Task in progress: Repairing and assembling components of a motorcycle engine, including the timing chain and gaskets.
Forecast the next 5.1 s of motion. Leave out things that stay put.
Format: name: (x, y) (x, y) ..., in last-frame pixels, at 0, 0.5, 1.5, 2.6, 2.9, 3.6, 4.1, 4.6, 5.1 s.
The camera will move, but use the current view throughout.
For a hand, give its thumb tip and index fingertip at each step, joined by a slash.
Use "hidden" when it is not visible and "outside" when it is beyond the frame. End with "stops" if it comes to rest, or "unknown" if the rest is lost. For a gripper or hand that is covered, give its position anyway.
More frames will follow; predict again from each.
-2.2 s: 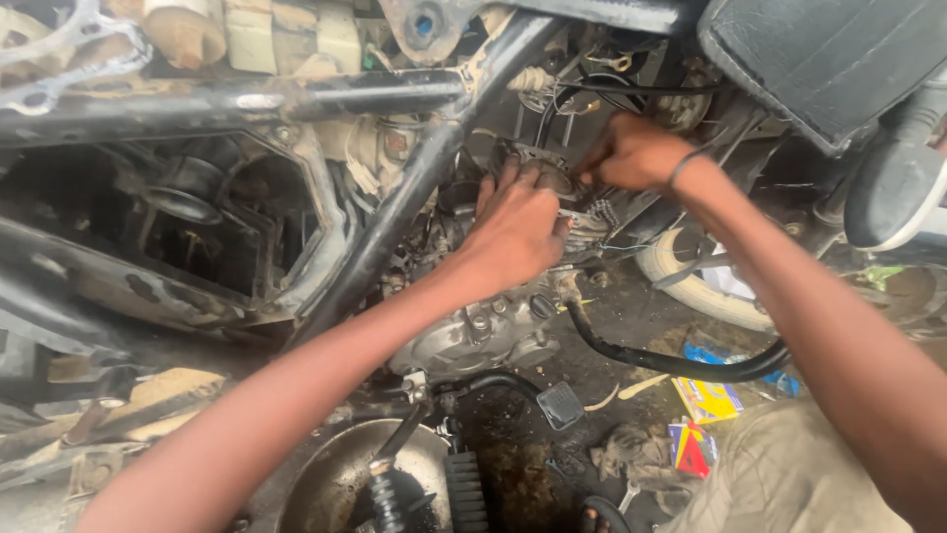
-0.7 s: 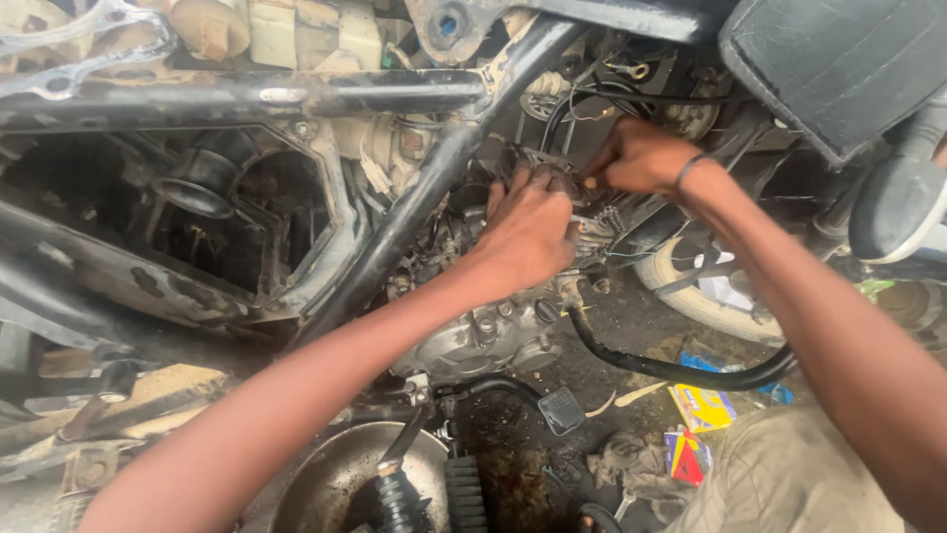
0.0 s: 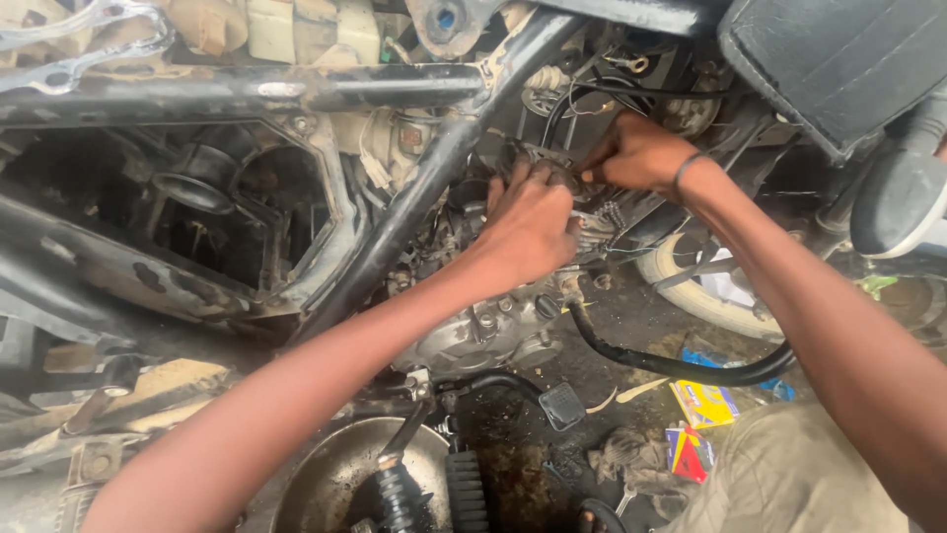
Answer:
flat dark metal scraper blade: (596, 160) (598, 164) (620, 154) (596, 175) (638, 152) (626, 133) (625, 133) (625, 142) (616, 134)
left hand: (569, 229)/(555, 195) (571, 227)/(559, 199) (571, 224)/(559, 197) (563, 189)/(569, 184) (573, 179)/(576, 186) (544, 190)/(540, 181) (544, 181)/(533, 182) stops
right hand: (598, 177)/(590, 173) (596, 183)/(591, 178) (629, 174)/(590, 160) (627, 185)/(602, 160) (616, 180)/(629, 177) (605, 173)/(626, 172) (598, 179)/(606, 164) (599, 187)/(606, 165) (588, 180)/(610, 171)

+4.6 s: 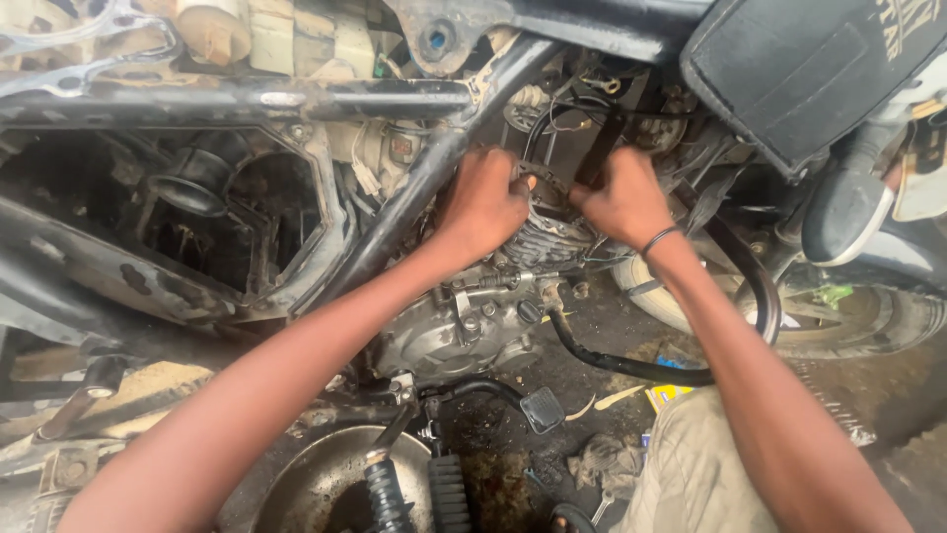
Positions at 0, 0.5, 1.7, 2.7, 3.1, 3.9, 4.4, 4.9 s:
flat dark metal scraper blade: (599, 148) (591, 141) (592, 134) (605, 132) (601, 125) (608, 127) (607, 136) (611, 143)
right hand: (576, 191)/(582, 170) (565, 184)/(586, 176) (554, 168)/(550, 165) (565, 173)/(552, 161) (557, 167)/(551, 163) (560, 175)/(566, 174) (574, 172)/(579, 160) (576, 175)/(582, 166)

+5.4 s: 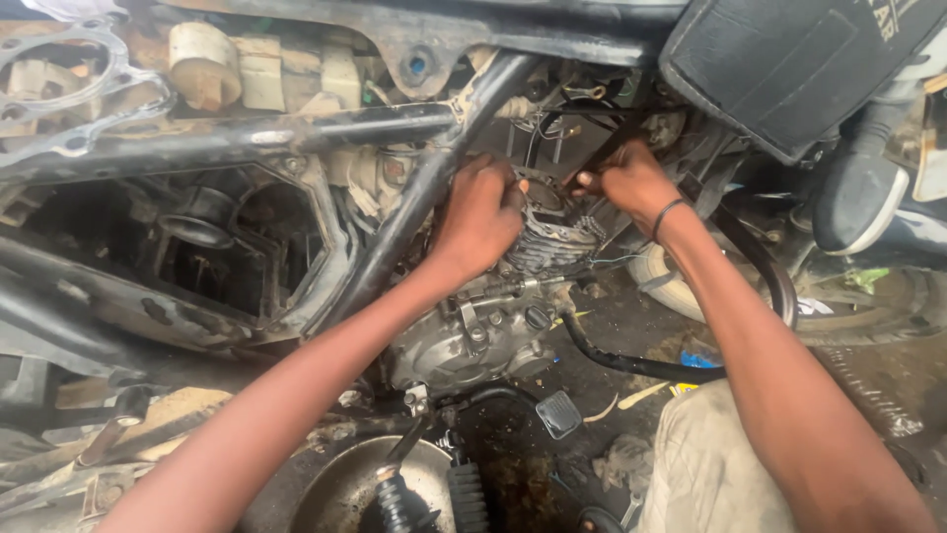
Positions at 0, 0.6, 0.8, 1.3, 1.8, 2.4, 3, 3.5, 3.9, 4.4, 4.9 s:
flat dark metal scraper blade: (610, 147) (616, 149) (608, 152) (612, 154) (602, 157) (577, 241) (570, 214) (558, 209) (531, 151) (586, 178) (569, 212)
left hand: (513, 187)/(507, 189) (511, 190)/(506, 189) (511, 187)/(506, 188) (512, 187)/(508, 187) (510, 188)/(506, 190) (514, 192)/(509, 192) (570, 238)/(563, 227) (568, 229)/(541, 237) (545, 171)/(549, 195) (522, 183)/(518, 175) (513, 187)/(516, 178)
right hand: (585, 175)/(568, 168) (584, 184)/(571, 185) (580, 182)/(567, 183) (589, 182)/(576, 179) (581, 183)/(566, 179) (594, 184)/(568, 188) (578, 181)/(574, 174) (578, 181)/(573, 184) (542, 219)/(532, 175) (617, 202)/(600, 173) (595, 221)/(580, 203)

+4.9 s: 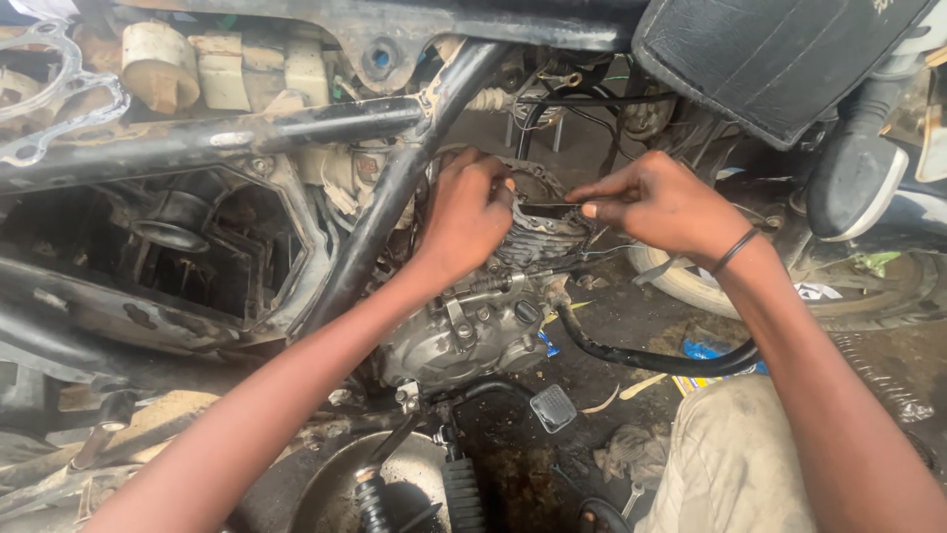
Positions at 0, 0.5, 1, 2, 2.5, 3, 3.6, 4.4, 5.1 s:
flat dark metal scraper blade: (562, 209) (584, 175) (612, 175) (616, 172) (572, 329) hidden hidden hidden hidden
metal cylinder head gasket: (41, 89) (41, 89) (41, 89) (41, 89) (41, 89) (41, 89) (8, 128) (620, 181) (594, 168)
left hand: (504, 184)/(508, 175) (526, 206)/(533, 191) (556, 201)/(554, 179) (525, 170)/(536, 158) (504, 212)/(507, 201) (536, 246)/(531, 193) (532, 246)/(512, 182) (537, 184)/(561, 191) (556, 117)/(560, 143)
right hand: (589, 217)/(574, 199) (610, 200)/(601, 182) (623, 196)/(618, 175) (624, 192)/(619, 165) (612, 319)/(582, 309) (371, 219)/(337, 152) (100, 149)/(97, 152) (662, 241)/(652, 225) (647, 214)/(643, 188)

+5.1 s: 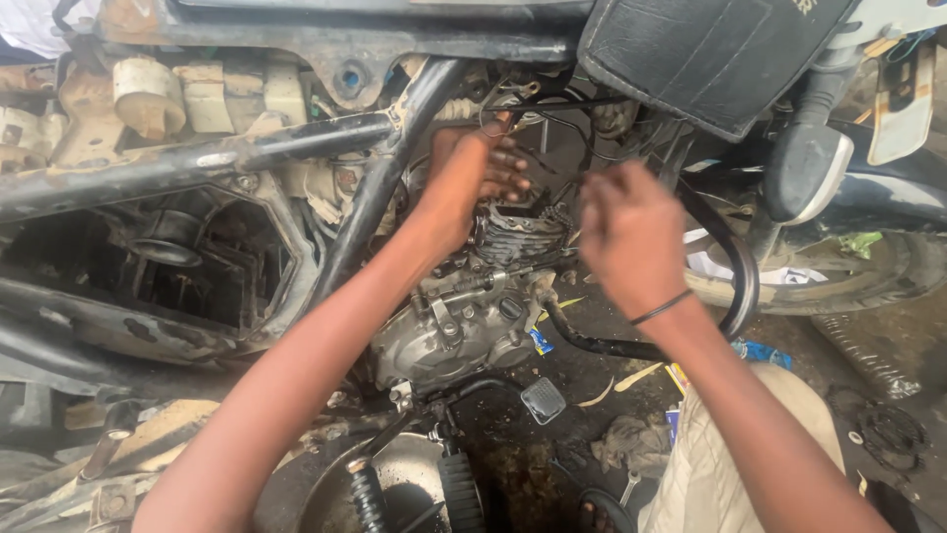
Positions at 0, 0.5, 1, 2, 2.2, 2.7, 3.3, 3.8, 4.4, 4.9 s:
metal cylinder head gasket: (550, 166) (541, 170) (586, 169) (638, 154) (641, 148) (626, 147) (612, 145) (618, 154) (586, 155) (579, 167)
left hand: (503, 120)/(512, 144) (496, 153)/(491, 138) (545, 149)/(537, 127) (560, 226)/(570, 217) (558, 217)/(573, 188) (564, 141)/(566, 114) (551, 140)/(542, 113) (573, 142)/(568, 121) (560, 129)/(535, 106) (546, 123)/(530, 110)
right hand: (592, 205)/(586, 181) (607, 229)/(602, 194) (651, 187)/(629, 169) (682, 168)/(672, 155) (691, 165)/(681, 146) (668, 171)/(658, 156) (654, 189)/(642, 171) (648, 192)/(638, 182) (594, 152)/(592, 120) (573, 128)/(564, 119)

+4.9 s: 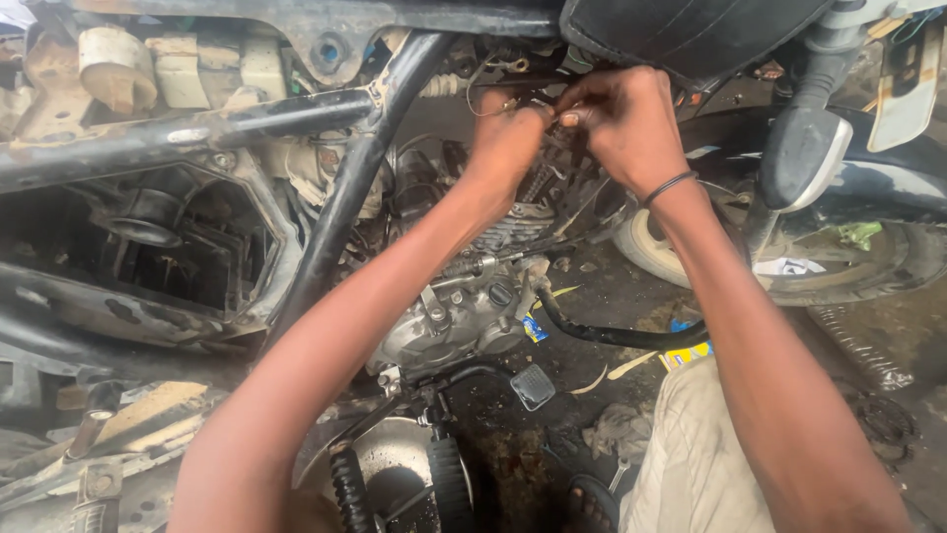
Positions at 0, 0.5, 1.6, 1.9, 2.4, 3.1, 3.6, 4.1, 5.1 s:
metal cylinder head gasket: (577, 155) hidden hidden hidden hidden (574, 188) (603, 162) (588, 148) (568, 156)
timing chain with tie wire: (543, 172) (546, 162) (553, 152) (549, 148) (550, 152) (557, 155) (563, 161) (569, 150) (553, 183)
left hand: (544, 109)/(528, 95) (530, 115)/(537, 108) (514, 128)/(504, 119) (510, 125)/(506, 119) (503, 137)/(488, 130) (547, 137)/(560, 131) (536, 133)/(555, 136) (564, 157)/(569, 147) (554, 168)/(570, 150)
right hand: (571, 114)/(562, 104) (575, 109)/(569, 106) (567, 105)/(570, 101) (564, 107)/(568, 103) (563, 112)/(566, 108) (565, 116)/(566, 114) (645, 163)/(641, 160) (625, 143)/(619, 139) (607, 135)/(596, 135)

